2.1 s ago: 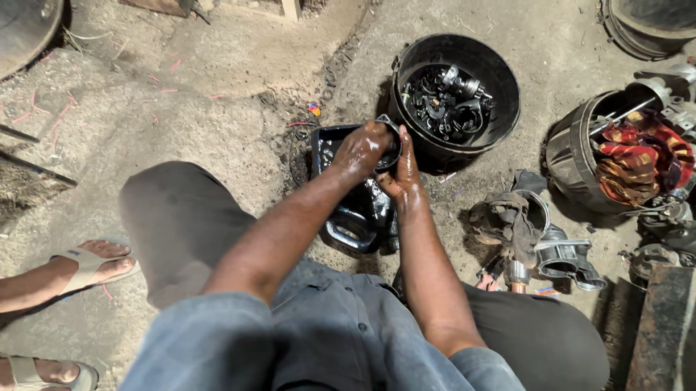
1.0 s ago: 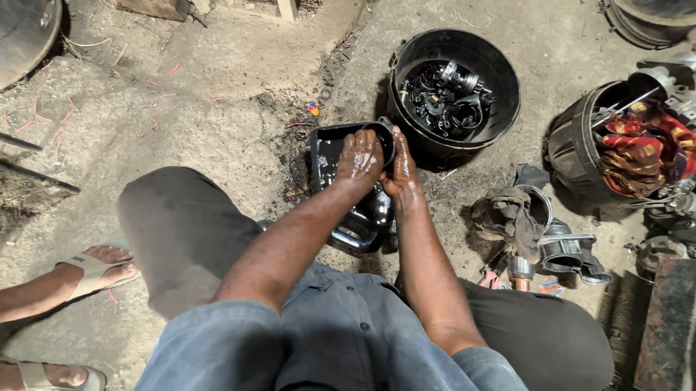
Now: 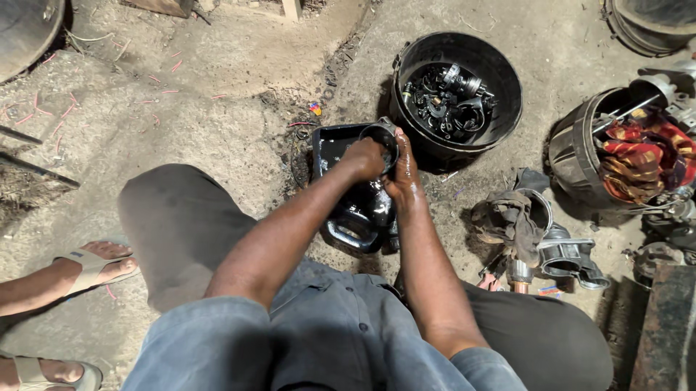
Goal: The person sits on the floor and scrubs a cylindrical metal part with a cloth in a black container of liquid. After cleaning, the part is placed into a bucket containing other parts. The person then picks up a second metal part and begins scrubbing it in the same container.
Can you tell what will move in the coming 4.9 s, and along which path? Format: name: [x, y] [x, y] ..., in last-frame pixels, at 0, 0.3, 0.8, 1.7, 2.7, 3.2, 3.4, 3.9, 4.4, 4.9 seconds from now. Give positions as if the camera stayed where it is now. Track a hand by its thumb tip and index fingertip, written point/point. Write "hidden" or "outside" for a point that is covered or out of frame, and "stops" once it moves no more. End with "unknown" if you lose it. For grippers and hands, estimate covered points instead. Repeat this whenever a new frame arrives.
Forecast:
left hand: [384, 164]/[385, 159] [387, 164]/[391, 155] [385, 172]/[383, 161] [372, 143]/[373, 140] [381, 141]/[383, 132] [366, 160]/[372, 138] [370, 172]/[369, 161] [374, 131]/[372, 128] [367, 157]/[372, 146] [376, 161]/[377, 160]
right hand: [402, 129]/[382, 131] [404, 128]/[387, 129] [400, 133]/[378, 135] [407, 126]/[382, 132] [403, 135]/[375, 134] [394, 131]/[384, 135] [390, 136]/[379, 135] [398, 140]/[367, 138] [392, 133]/[370, 141] [387, 138]/[371, 145]

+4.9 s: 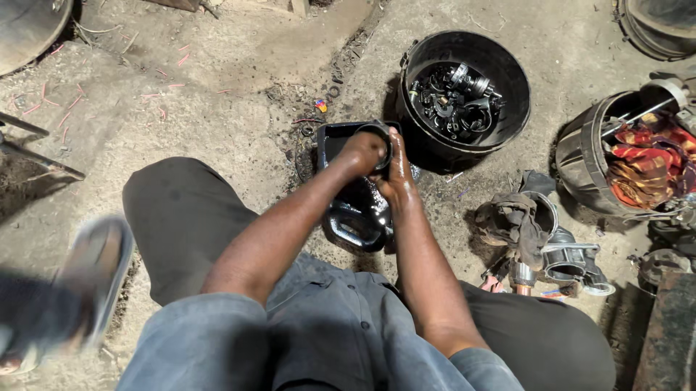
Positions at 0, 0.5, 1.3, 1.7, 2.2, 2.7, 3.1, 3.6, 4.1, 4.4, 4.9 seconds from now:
cylindrical metal housing: [374, 147] [377, 150] [381, 141] [369, 141] [377, 165] [385, 172] [382, 170] [390, 167] [382, 164] [387, 159] [376, 163]
small dark scrubbing cloth: [378, 140] [376, 146] [357, 157] [346, 155] [353, 151] [359, 147] [345, 143] [383, 147] [386, 151] [388, 154] hidden
left hand: [383, 156]/[384, 155] [369, 165]/[372, 161] [352, 133]/[359, 143] [350, 123]/[361, 135] [376, 131]/[374, 142] [355, 137]/[356, 138] [347, 166]/[357, 154] [394, 162]/[393, 155] [386, 137]/[379, 145] [390, 155]/[390, 146] [369, 151]/[364, 150]
right hand: [394, 132]/[378, 139] [396, 132]/[379, 137] [397, 128]/[388, 126] [350, 160]/[396, 110] [395, 143]/[382, 146] [411, 156]/[391, 159] [407, 163]/[395, 163] [408, 154]/[391, 155] [402, 152]/[390, 156] [403, 146]/[390, 163] [398, 147]/[392, 170]

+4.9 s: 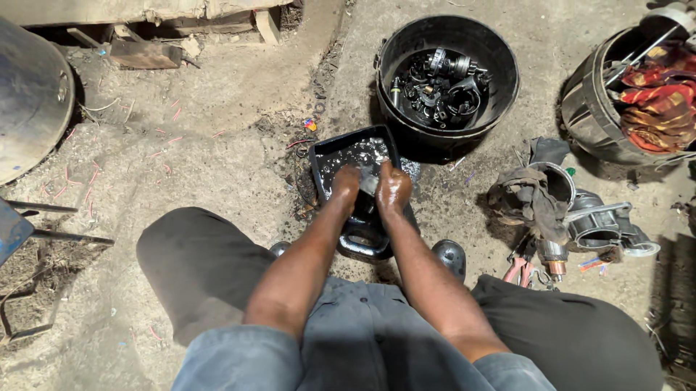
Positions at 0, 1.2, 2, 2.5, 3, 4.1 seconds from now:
left hand: [361, 168]/[357, 168] [365, 165]/[365, 170] [368, 163]/[364, 165] [357, 157]/[359, 163] [347, 157]/[352, 164] [385, 163]/[383, 166]
right hand: [387, 160]/[386, 184] [388, 161]/[380, 165] [379, 162]/[378, 182] [387, 162]/[388, 182] [401, 159]/[380, 164] [393, 160]/[380, 165]

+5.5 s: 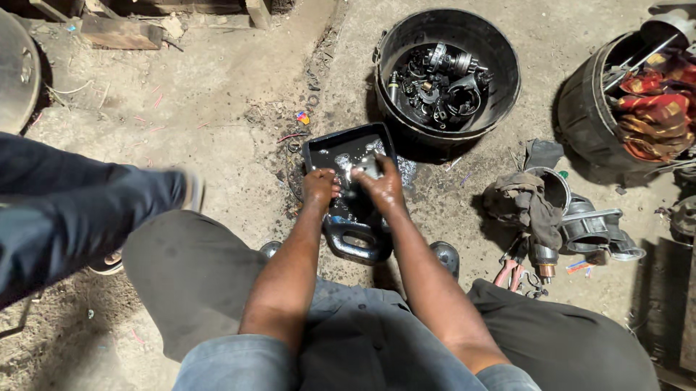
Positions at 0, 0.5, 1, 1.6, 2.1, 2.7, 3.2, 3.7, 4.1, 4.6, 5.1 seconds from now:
cylindrical metal housing: [368, 171] [371, 177] [393, 167] [385, 155] [380, 161] [356, 148] [379, 150] [370, 158] [370, 152] [368, 151] [374, 153]
small dark scrubbing cloth: hidden hidden hidden [387, 150] [383, 163] [380, 158] [378, 154] [376, 153] [374, 153] [371, 152] [381, 151]
left hand: [334, 171]/[336, 172] [348, 204]/[348, 190] [348, 175]/[345, 172] [394, 153]/[386, 145] [384, 165]/[389, 158] [346, 130]/[348, 129] [379, 145]/[377, 132] [382, 171]/[383, 163] [380, 168]/[384, 162] [378, 153]/[374, 135] [385, 160]/[387, 149]
right hand: [353, 173]/[376, 156] [386, 155]/[377, 157] [423, 149]/[387, 145] [411, 141]/[385, 144] [396, 142]/[380, 147] [380, 145]/[378, 129] [404, 139]/[385, 135] [387, 141]/[378, 140] [388, 133]/[371, 139] [391, 136]/[373, 138] [394, 136]/[372, 140]

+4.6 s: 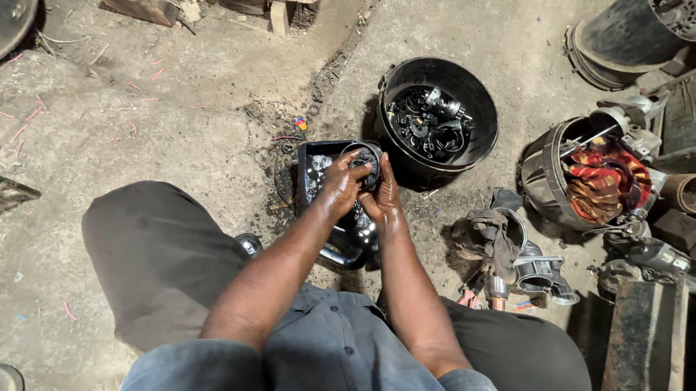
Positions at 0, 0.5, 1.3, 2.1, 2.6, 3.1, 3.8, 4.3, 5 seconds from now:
left hand: [371, 167]/[369, 152] [374, 177]/[377, 167] [376, 170]/[374, 164] [370, 182]/[373, 172] [355, 161]/[346, 151] [358, 196]/[376, 173] [365, 193]/[358, 157] [371, 167]/[369, 169] [353, 167]/[357, 156]

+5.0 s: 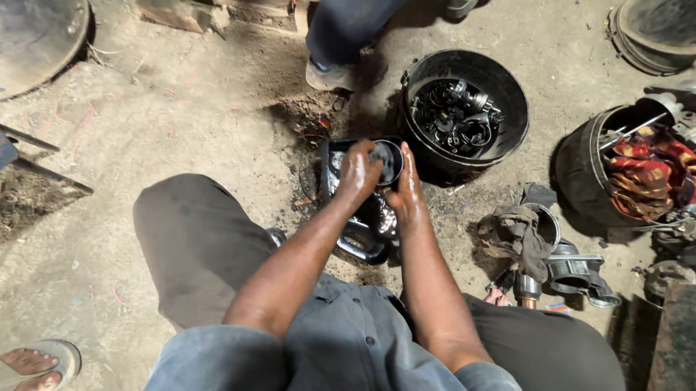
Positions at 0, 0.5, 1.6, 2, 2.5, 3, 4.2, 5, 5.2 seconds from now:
cylindrical metal housing: [384, 162] [383, 168] [387, 166] [384, 162] [385, 164] [388, 165] [385, 167] [386, 181] [380, 189]
small dark scrubbing cloth: [381, 159] hidden [393, 161] [382, 161] [384, 159] hidden [399, 174] [349, 148] [333, 149]
left hand: [376, 165]/[380, 153] [379, 186]/[386, 163] [392, 194]/[399, 171] [383, 196]/[384, 161] [384, 161]/[378, 152] [387, 186]/[394, 180] [397, 193]/[398, 167] [342, 155]/[344, 145] [350, 166]/[351, 158]
right hand: [407, 145]/[385, 150] [401, 148]/[383, 157] [412, 151]/[388, 155] [410, 150]/[395, 151] [413, 153]/[395, 151] [410, 155]/[393, 156] [410, 151]/[392, 158] [408, 161]/[390, 166] [396, 170]/[384, 176]

